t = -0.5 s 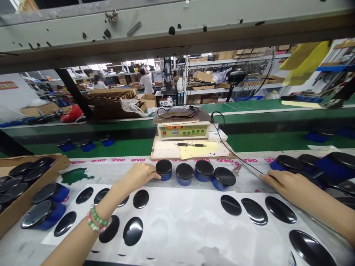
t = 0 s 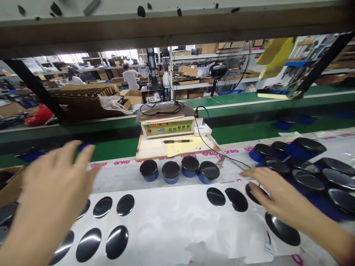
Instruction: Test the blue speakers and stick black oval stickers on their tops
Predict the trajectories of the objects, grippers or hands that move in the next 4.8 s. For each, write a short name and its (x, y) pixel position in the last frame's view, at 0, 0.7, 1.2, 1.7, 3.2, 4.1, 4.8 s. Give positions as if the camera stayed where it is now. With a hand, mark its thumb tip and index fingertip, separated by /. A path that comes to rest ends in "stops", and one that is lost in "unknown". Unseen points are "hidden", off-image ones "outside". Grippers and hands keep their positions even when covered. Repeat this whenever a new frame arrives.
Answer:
blue speaker with black top: (190, 166) (190, 166) (193, 165) (197, 211) (195, 211) (196, 221) (167, 184)
black oval sticker: (216, 197) hidden hidden (249, 204) (196, 209) (202, 219) (162, 182)
left hand: (126, 180)/(130, 159) (198, 246)/(204, 205) (196, 175)/(196, 157) (205, 239)/(198, 192) (205, 231)/(196, 196) (182, 235)/(201, 199) (170, 186)/(168, 161)
right hand: (250, 184)/(239, 182) (227, 211)/(224, 214) unknown

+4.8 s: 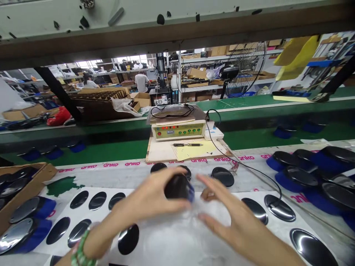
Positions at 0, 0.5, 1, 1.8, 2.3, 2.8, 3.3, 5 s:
blue speaker with black top: (179, 189) (139, 141) (107, 148) stops
blue speaker with black top: (222, 177) (210, 182) (86, 224) (80, 226) (132, 238) (125, 242) (117, 240) (125, 146)
black oval sticker: (176, 188) (133, 161) (107, 145) stops
black oval sticker: (128, 239) (128, 239) (116, 245) (120, 247) (141, 226) (126, 237) (120, 237) (124, 143)
left hand: (184, 192)/(181, 166) (150, 147)/(150, 134) (95, 232)/(93, 216) (95, 232)/(89, 218) (156, 246)/(133, 211) (158, 247)/(135, 210) (158, 248)/(135, 211) (176, 188)/(176, 158)
right hand: (205, 204)/(201, 170) (204, 192)/(207, 157) (127, 234)/(118, 236) (133, 247)/(136, 246) (159, 204)/(166, 210) (150, 211)/(161, 220) (151, 214)/(158, 221) (218, 247)/(204, 212)

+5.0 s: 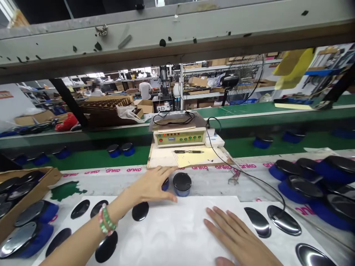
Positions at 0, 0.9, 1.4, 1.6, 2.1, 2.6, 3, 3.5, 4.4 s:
blue speaker with black top: (263, 141) (263, 140) (242, 226) (224, 257) (210, 252) (189, 249) (195, 260) (206, 247) (223, 215)
black test cable with plug: (233, 166) (233, 166) (233, 166) (233, 166) (241, 171) (225, 177) (226, 174) (212, 176) (232, 171)
left hand: (176, 196)/(178, 166) (217, 253)/(216, 234) outside/(210, 201) outside/(211, 223) (177, 217)/(208, 216) (169, 212)/(204, 221) (186, 258)/(202, 239) outside/(204, 241) (228, 227)/(231, 194)
right hand: (221, 262)/(205, 223) (248, 138)/(250, 132) (245, 254)/(214, 188) (292, 233)/(262, 200) (298, 250)/(280, 230) (234, 262)/(226, 255) (228, 253)/(226, 258) (226, 251)/(216, 250) (290, 247)/(273, 233)

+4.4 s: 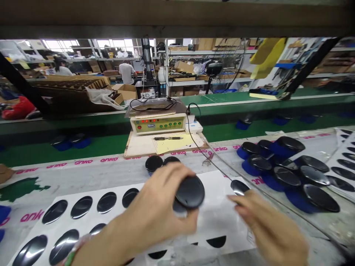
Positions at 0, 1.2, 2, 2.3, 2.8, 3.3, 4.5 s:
blue speaker with black top: (187, 194) (189, 163) stops
blue speaker with black top: (257, 165) (201, 186) (172, 198) (171, 196) (181, 203) (189, 212) (133, 168)
black test cable with plug: (204, 154) (211, 151) (200, 151) (200, 151) (181, 143) (189, 148) (199, 139)
left hand: (191, 204)/(196, 174) (192, 164)/(208, 166) (190, 212)/(167, 168) (185, 208)/(170, 169) (195, 237)/(193, 179) (190, 238)/(217, 246) (172, 137)/(167, 115)
right hand: (239, 212)/(228, 203) (234, 199)/(229, 195) (206, 202)/(196, 200) (209, 205)/(199, 202) (202, 204)/(195, 212) (202, 218)/(199, 232) (223, 177)/(220, 176)

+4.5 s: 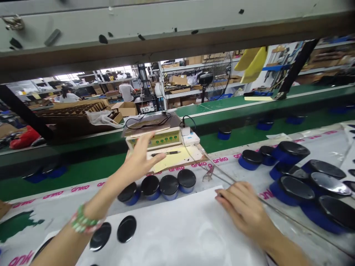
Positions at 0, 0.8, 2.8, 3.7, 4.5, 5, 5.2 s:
blue speaker with black top: (169, 186) (169, 186) (169, 186) (169, 186) (155, 182) (125, 258) outside
blue speaker with black top: (224, 134) (230, 163) (182, 234) (204, 172) stops
black test cable with plug: (191, 155) (238, 184) (185, 168) (206, 157) (208, 163) stops
left hand: (164, 155)/(158, 133) (244, 144)/(239, 156) outside/(203, 256) (183, 194)/(176, 160) (167, 192)/(156, 165) (101, 265)/(118, 226) outside/(105, 246)
right hand: (222, 196)/(218, 196) (283, 211)/(258, 196) (201, 257)/outside (228, 191)/(226, 173) (189, 189)/(181, 172) outside/(126, 217) outside/(121, 224)

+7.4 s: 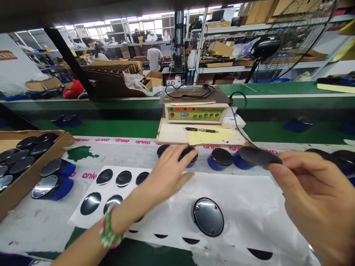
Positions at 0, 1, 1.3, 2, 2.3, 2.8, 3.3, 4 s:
blue speaker with black top: (189, 155) (194, 175) (192, 178) (180, 212) (182, 213) (183, 213) (181, 213) (139, 134)
black oval sticker: (260, 157) (221, 213) (208, 232) (190, 216) (183, 211) (181, 211) (180, 212) (137, 133)
left hand: (192, 178)/(197, 155) (188, 184)/(198, 168) (196, 195)/(196, 173) (183, 228)/(168, 185) (186, 231)/(169, 186) (187, 230)/(170, 186) (186, 229)/(168, 185) (148, 147)/(146, 130)

